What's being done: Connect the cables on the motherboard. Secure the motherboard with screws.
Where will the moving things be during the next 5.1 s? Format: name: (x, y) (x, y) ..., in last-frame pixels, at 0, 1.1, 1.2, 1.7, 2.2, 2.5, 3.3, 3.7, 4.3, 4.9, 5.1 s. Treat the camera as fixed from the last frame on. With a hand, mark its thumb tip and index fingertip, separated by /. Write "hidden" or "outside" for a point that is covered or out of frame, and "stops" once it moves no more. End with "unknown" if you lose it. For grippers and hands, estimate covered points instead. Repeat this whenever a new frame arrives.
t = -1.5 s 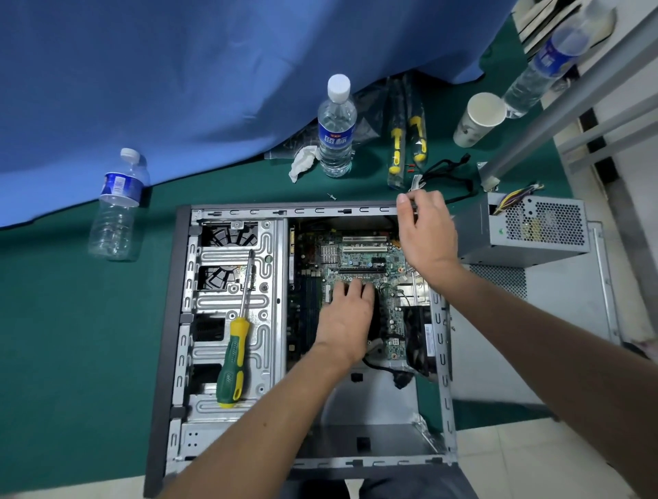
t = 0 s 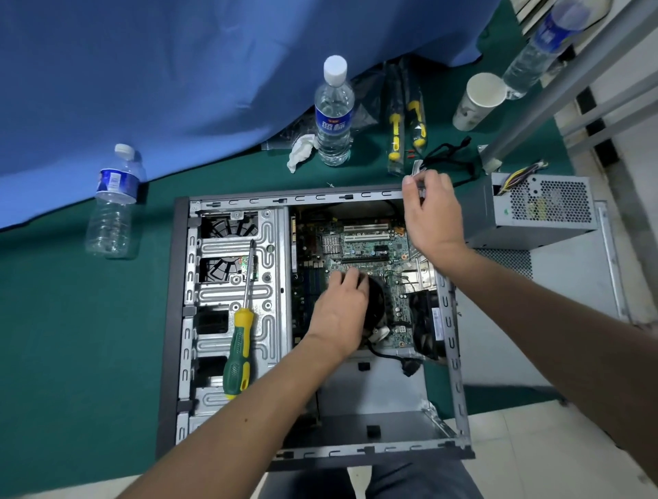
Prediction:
green and yellow screwdriver: (244, 320) (244, 320) (244, 320) (244, 320) (244, 320) (244, 320) (244, 320) (243, 294) (516, 314) (496, 310) (493, 300)
black case fan with white label: (428, 323) (428, 323) (428, 323) (428, 323) (428, 323) (428, 323) (428, 323) (428, 323) (417, 320) (401, 305) (401, 305)
black cable with white connector: (389, 356) (389, 356) (389, 356) (409, 362) (408, 367) (411, 349) (385, 360) (385, 360) hidden hidden hidden
thin black cable: hidden (325, 364) (325, 364) (325, 364) (325, 364) (325, 364) (311, 310) (320, 361) hidden hidden hidden
left hand: (357, 322)/(362, 273) (350, 238)/(338, 220) (349, 238)/(336, 218) (375, 369)/(392, 352) (382, 355)/(383, 346) (391, 360)/(385, 363) (316, 359)/(326, 339) (251, 326)/(252, 286) (395, 350)/(397, 339) (416, 350)/(394, 346) (411, 335)/(399, 336)
right hand: (409, 177)/(411, 185) (417, 177)/(413, 187) (415, 177)/(413, 186) (416, 176)/(413, 187) (409, 177)/(410, 187) (406, 178)/(409, 187) (402, 183)/(410, 177) (425, 245)/(440, 209) (501, 350)/(503, 343) (484, 325)/(491, 334) (484, 311)/(493, 321)

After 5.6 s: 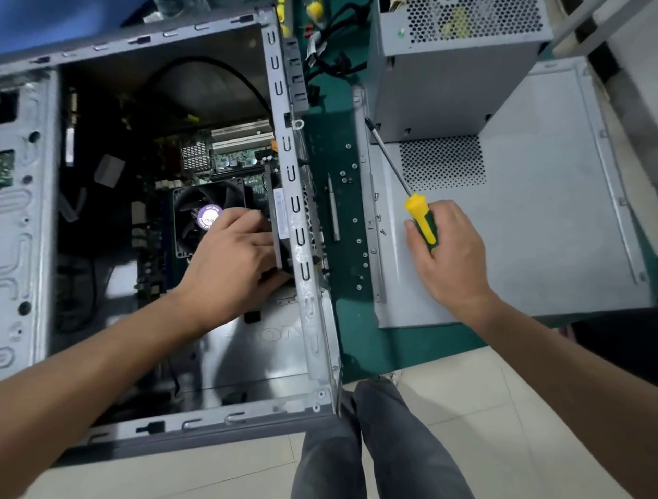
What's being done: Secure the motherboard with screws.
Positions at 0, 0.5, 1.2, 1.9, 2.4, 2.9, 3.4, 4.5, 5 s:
green and yellow screwdriver: (417, 206) (418, 205) (401, 212) (387, 223) (360, 228) (354, 234) (353, 236) (424, 213) (423, 232)
left hand: (291, 258)/(265, 266) (283, 247)/(263, 265) (287, 249)/(269, 269) (287, 248)/(267, 258) (287, 252)/(274, 259) (290, 240)/(271, 260) (289, 246)/(270, 263) (285, 245)/(261, 265) (280, 246)/(263, 261)
right hand: (413, 220)/(424, 228) (413, 218)/(422, 230) (388, 227)/(395, 231) (365, 242)/(364, 242) (334, 248)/(334, 237) (327, 242)/(328, 251) (327, 243)/(326, 251) (437, 242)/(419, 207) (450, 220)/(435, 221)

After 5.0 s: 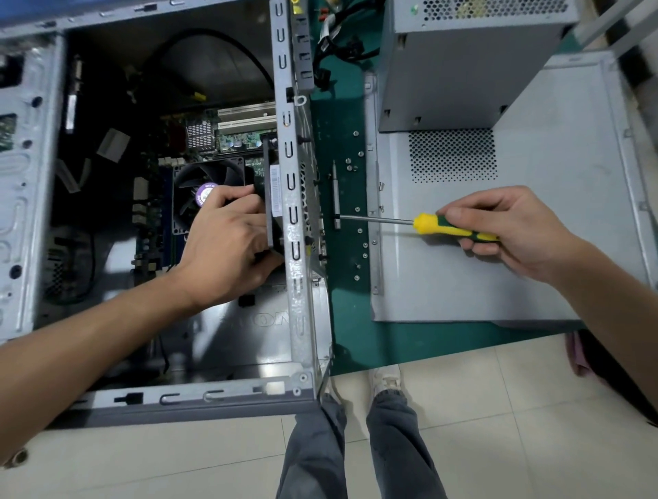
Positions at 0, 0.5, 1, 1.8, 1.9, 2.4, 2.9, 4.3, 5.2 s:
green and yellow screwdriver: (426, 223) (425, 231) stops
right hand: (454, 211)/(439, 214) (451, 222)/(438, 223) (448, 219)/(436, 223) (448, 225)/(436, 227) stops

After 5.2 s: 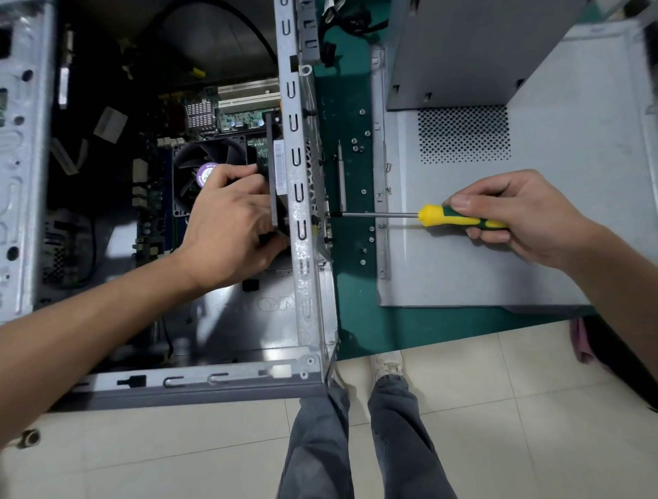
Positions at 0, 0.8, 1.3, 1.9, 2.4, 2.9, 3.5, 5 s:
green and yellow screwdriver: (430, 215) (431, 206) (432, 200) stops
left hand: (287, 210)/(263, 226) (288, 215)/(264, 228) (292, 221)/(263, 234) (290, 222)/(266, 229) (290, 220)/(263, 228) (291, 227)/(263, 234) (290, 219)/(263, 233) (278, 226)/(266, 230)
right hand: (459, 204)/(445, 209) (467, 178)/(476, 190) (481, 178)/(490, 181) (482, 184)/(482, 188) (478, 179)/(471, 192) (476, 171)/(472, 198) (475, 174)/(483, 180) (481, 179)/(486, 177)

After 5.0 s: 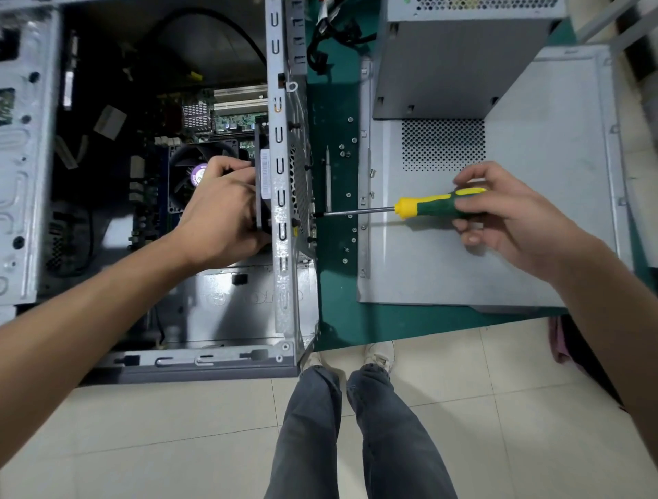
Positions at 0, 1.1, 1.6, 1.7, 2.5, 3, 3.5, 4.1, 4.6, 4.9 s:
green and yellow screwdriver: (406, 208) (406, 208) (406, 212) (407, 211) (406, 211) (405, 217) (406, 208) (406, 216) (406, 222) (430, 185)
left hand: (268, 225)/(256, 229) (272, 227)/(260, 230) (274, 227)/(258, 230) (273, 227)/(256, 231) (273, 226)/(258, 229) (275, 224)/(262, 229) (276, 224)/(260, 229) (274, 224)/(260, 229) (277, 226)/(259, 231) (282, 228)/(261, 228)
right hand: (454, 190)/(459, 188) (453, 177)/(453, 199) (457, 195)/(459, 193) (455, 201)/(463, 192) (457, 188)/(455, 203) (452, 194)/(448, 205) (454, 192)/(458, 191) (441, 195)/(437, 221) (444, 198)/(438, 231) (430, 241)/(426, 230)

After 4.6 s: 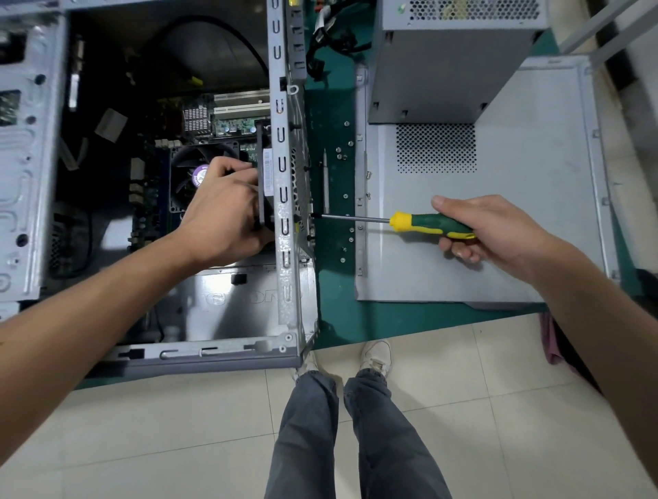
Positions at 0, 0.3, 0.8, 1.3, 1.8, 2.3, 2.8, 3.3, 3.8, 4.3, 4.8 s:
green and yellow screwdriver: (401, 221) (424, 184) (381, 167) (375, 172) (333, 215) (332, 218) (335, 226) (371, 199) (409, 236) (407, 244) (406, 244)
left hand: (276, 225)/(259, 230) (281, 227)/(261, 227) (284, 226)/(268, 224) (287, 226)/(266, 227) (290, 220)/(275, 222) (291, 223)/(275, 225) (289, 219)/(271, 226) (284, 224)/(269, 227) (294, 230)/(275, 234) (295, 238)/(279, 234) (298, 239)/(282, 234)
right hand: (437, 198)/(433, 230) (425, 238)/(421, 227) (373, 189)/(375, 191) (375, 192)/(383, 202) (318, 243)/(325, 258) (313, 243)/(315, 251) (317, 258)/(321, 268) (374, 233)/(378, 206) (437, 225)/(423, 226) (430, 231)/(423, 235) (432, 233)/(423, 234)

